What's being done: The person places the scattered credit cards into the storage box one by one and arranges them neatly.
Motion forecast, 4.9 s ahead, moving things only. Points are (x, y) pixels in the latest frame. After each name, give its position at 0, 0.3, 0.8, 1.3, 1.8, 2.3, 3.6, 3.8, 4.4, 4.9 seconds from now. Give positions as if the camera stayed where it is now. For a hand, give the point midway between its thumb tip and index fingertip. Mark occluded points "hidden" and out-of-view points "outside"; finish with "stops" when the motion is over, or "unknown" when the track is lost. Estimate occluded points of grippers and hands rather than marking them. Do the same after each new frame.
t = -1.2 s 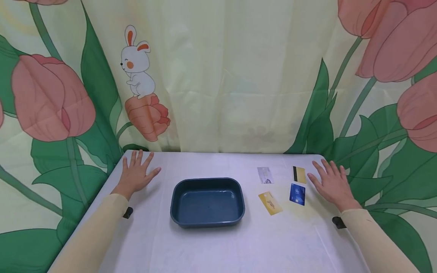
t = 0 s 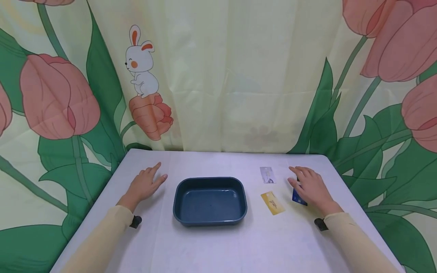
yellow credit card: (272, 203) (272, 203) (272, 203) (272, 203) (272, 203) (271, 203) (272, 201) (272, 198) (272, 192) (273, 191)
left hand: (164, 170) (169, 173) (176, 178) (181, 181) (182, 189) stops
right hand: (293, 175) (286, 176) (278, 180) (278, 190) (273, 198) (273, 201) (274, 198) (273, 195) (276, 188) (277, 185)

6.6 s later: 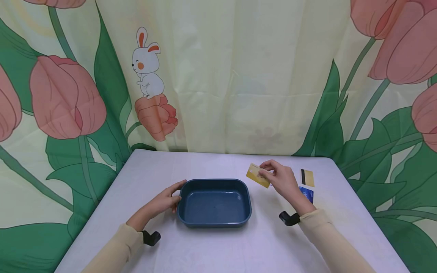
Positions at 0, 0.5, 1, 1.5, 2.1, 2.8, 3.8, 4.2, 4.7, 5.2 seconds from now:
yellow credit card: (259, 176) (250, 176) (240, 179) (231, 181) (223, 184) (212, 193) (202, 205) (199, 209) (197, 213) (196, 215)
right hand: (263, 170) (254, 170) (245, 172) (234, 175) (225, 179) (215, 188) (203, 199) (200, 203) (197, 207) (197, 207)

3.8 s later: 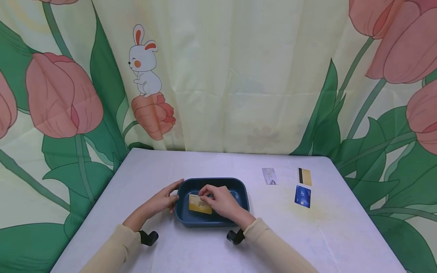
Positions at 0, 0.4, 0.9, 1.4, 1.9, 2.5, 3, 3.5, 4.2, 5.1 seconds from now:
yellow credit card: (200, 204) (197, 208) (195, 212) stops
right hand: (201, 198) (198, 202) (195, 206) (195, 207) (197, 209) (197, 206) (197, 204) (199, 199) (207, 188) (219, 180)

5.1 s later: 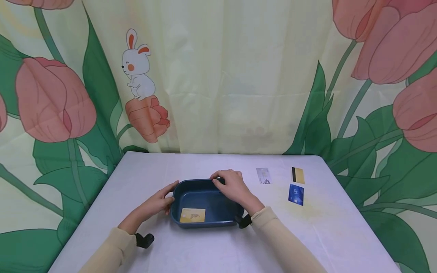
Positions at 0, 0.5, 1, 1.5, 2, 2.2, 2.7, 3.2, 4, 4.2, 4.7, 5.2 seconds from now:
right hand: (213, 181) (219, 177) (227, 174) (233, 173) (237, 172) (241, 172) (249, 174) (256, 174) (265, 175) (266, 176) stops

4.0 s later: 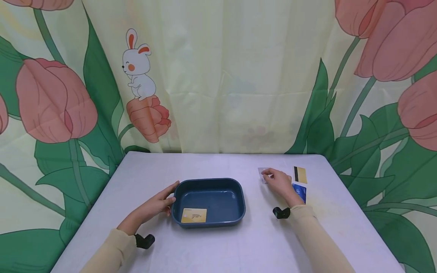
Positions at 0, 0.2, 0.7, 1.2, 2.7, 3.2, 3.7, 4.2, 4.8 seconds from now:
silver-white credit card: (262, 174) (262, 174) (262, 174) (265, 174) (265, 175) (265, 174) (264, 171) (261, 168) (254, 163)
right hand: (266, 175) (267, 175) (267, 177) (269, 178) (270, 180) (270, 179) (268, 176) (266, 172) (258, 168)

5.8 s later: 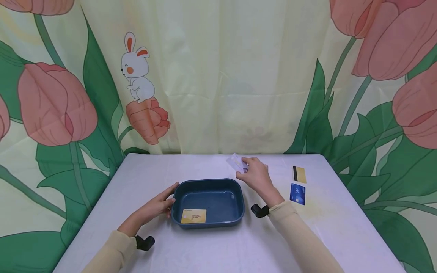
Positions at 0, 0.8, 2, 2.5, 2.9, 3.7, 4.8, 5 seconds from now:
silver-white credit card: (236, 163) (226, 169) (210, 181) (207, 186) (205, 189) (199, 190) (197, 198) (194, 198)
right hand: (242, 166) (233, 171) (219, 185) (215, 190) (213, 192) (208, 194) (203, 199) (202, 200)

